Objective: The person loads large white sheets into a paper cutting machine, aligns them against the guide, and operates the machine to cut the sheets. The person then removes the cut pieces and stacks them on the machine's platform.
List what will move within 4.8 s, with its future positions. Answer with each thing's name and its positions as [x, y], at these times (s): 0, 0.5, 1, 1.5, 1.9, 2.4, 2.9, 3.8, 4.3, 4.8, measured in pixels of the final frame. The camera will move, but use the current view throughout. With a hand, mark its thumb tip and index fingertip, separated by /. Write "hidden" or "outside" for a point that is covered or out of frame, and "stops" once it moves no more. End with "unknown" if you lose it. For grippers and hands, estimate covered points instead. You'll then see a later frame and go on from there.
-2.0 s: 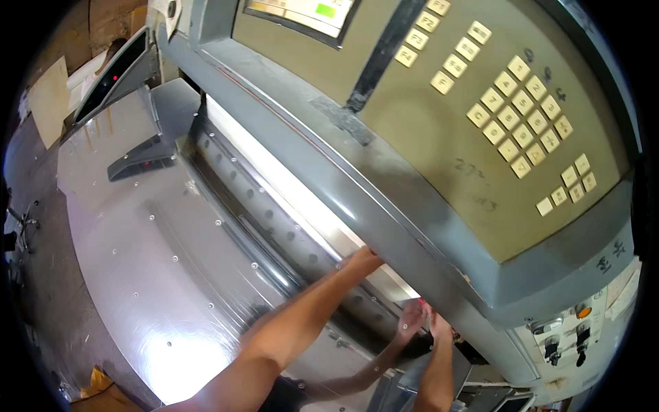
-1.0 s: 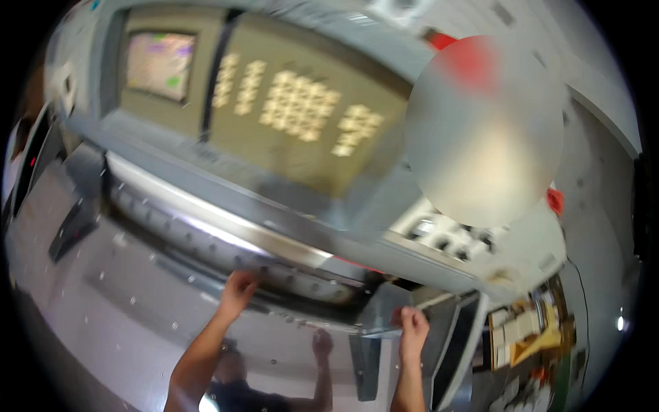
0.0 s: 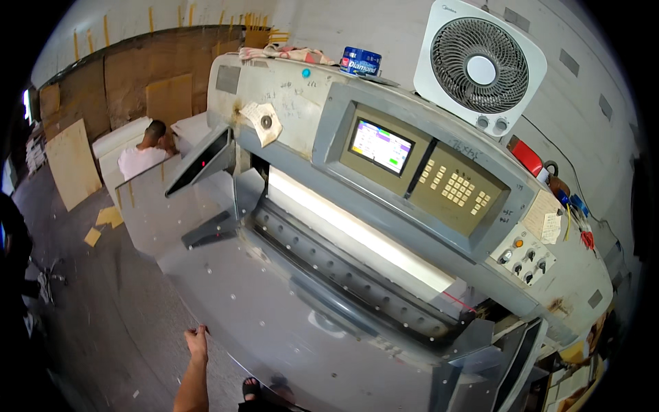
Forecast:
bundle of paper offcut strips: hidden hidden hidden hidden hidden [343, 262] [343, 262] [320, 262] [227, 293] [325, 362]
left hand: [202, 326]/[194, 328] [201, 302]/[201, 317] [200, 301]/[198, 315] [197, 299]/[198, 313] [196, 298]/[194, 311] [197, 302]/[193, 312] [225, 260]/[223, 242] [271, 226]/[282, 210] [198, 261]/[187, 244] [298, 338]/[316, 317]
right hand: outside outside outside outside outside outside [335, 362]/[352, 343] [307, 247]/[328, 238] [242, 287]/[260, 275] [363, 379]/[388, 359]

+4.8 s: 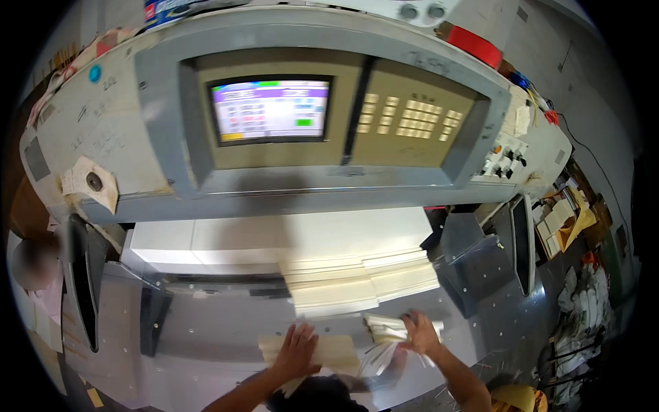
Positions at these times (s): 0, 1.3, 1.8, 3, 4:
bundle of paper offcut strips: [345, 345] [360, 359] [365, 378] hidden hidden
left hand: [320, 367]/[316, 337] [387, 382]/[370, 378] [390, 403]/[392, 395] unknown
right hand: [400, 347]/[406, 316] [384, 379]/[405, 356] [410, 408]/[416, 381] unknown

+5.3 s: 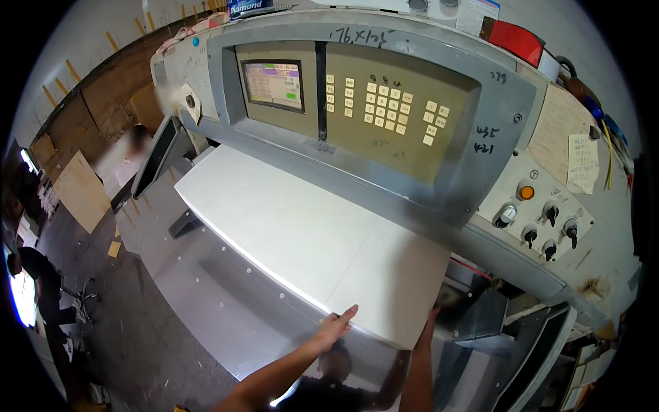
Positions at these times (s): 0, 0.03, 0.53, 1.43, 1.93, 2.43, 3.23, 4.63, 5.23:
large stack of white sheets: [314, 242] [313, 242] [314, 234] [320, 225] [334, 219] [340, 219] [350, 219] stops
left hand: [352, 309]/[347, 323] [352, 309]/[346, 324] [362, 308]/[348, 334] [360, 309]/[357, 318] [297, 268]/[304, 282] [247, 234]/[254, 246] [204, 237]/[208, 245] [183, 283]/[178, 294] [182, 282]/[176, 293]
right hand: [442, 308]/[424, 294] [444, 308]/[426, 293] [475, 350]/[460, 327] [453, 317]/[434, 309] outside outside outside outside/[340, 411] outside

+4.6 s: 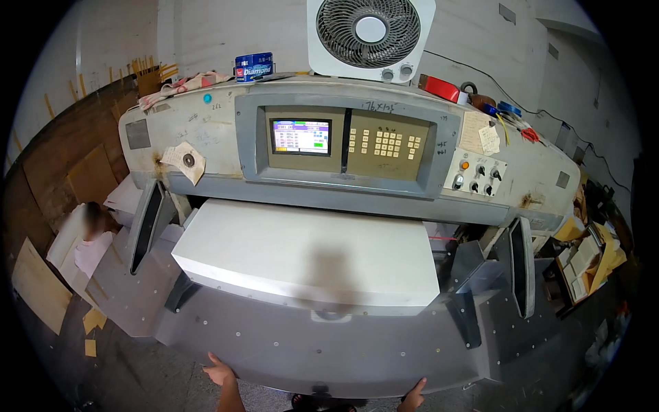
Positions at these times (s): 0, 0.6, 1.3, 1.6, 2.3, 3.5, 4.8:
cut block of white paper: hidden hidden [407, 270] [407, 270] [409, 299] [491, 334] [540, 297]
cut block of white paper: hidden hidden [336, 263] [336, 263] [340, 274] [448, 341] [524, 299]
left hand: [209, 353]/[204, 368] [209, 352]/[203, 368] [207, 358]/[200, 373] [273, 324]/[270, 321] [304, 282]/[301, 263] [412, 335]/[395, 341] [499, 315]/[492, 316]
right hand: [422, 380]/[408, 389] [423, 378]/[413, 387] [428, 384]/[441, 395] [457, 311]/[458, 307] [436, 310]/[426, 313] [513, 329]/[503, 322] [559, 290]/[546, 297]

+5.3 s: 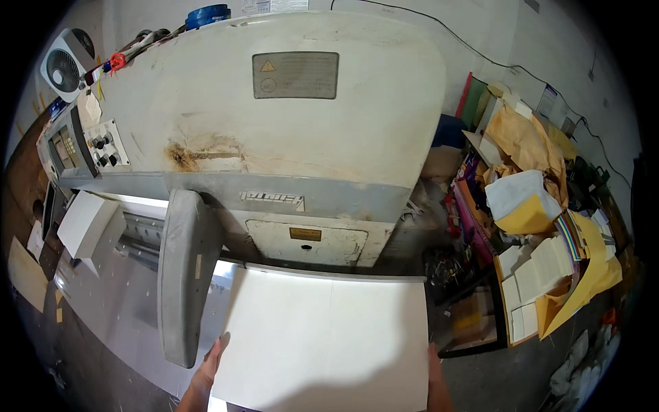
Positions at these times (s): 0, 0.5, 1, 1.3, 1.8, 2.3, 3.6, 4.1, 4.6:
cut block of white paper: [379, 348] [400, 360] outside outside outside outside [329, 411] outside outside
cut block of white paper: [276, 340] [297, 365] [324, 371] [340, 351] [327, 343] [344, 348] [329, 327] [333, 361] [333, 361]
left hand: [218, 338]/[235, 336] [261, 362]/[263, 348] [300, 320]/[316, 326] [231, 325]/[244, 318] [191, 387]/[203, 381] [231, 399]/[243, 394] [251, 305]/[267, 305] [242, 405]/[259, 400] [258, 411]/[266, 402]
right hand: [432, 342]/[410, 342] [443, 351]/[426, 352] outside outside outside outside [428, 317]/[403, 310] [408, 410]/[384, 406] [400, 406]/[386, 403]

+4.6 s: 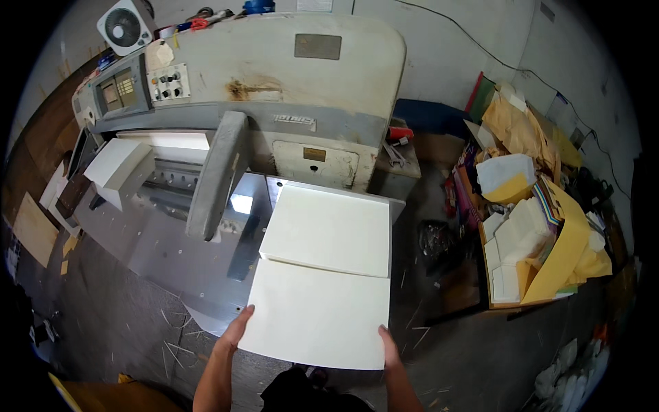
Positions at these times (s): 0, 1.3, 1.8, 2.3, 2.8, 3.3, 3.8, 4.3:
cut block of white paper: [317, 314] [336, 217] [330, 216] [333, 215] [332, 217] [334, 217] [403, 234] [403, 234]
cut block of white paper: [329, 229] [329, 229] [329, 229] [332, 266] [329, 274] [340, 276] [352, 255] [352, 255]
left hand: [252, 310]/[260, 310] [266, 207]/[283, 219] [279, 202]/[292, 219] [279, 265]/[272, 254] [276, 261]/[268, 252] [280, 263]/[274, 255] [152, 323]/[149, 315] [103, 273]/[105, 272]
right hand: [381, 328]/[369, 325] [428, 241]/[407, 233] [411, 222]/[394, 222] [409, 224]/[391, 227] [404, 226]/[383, 226] [383, 310]/[392, 304] [226, 290]/[236, 277] [140, 231]/[146, 214]

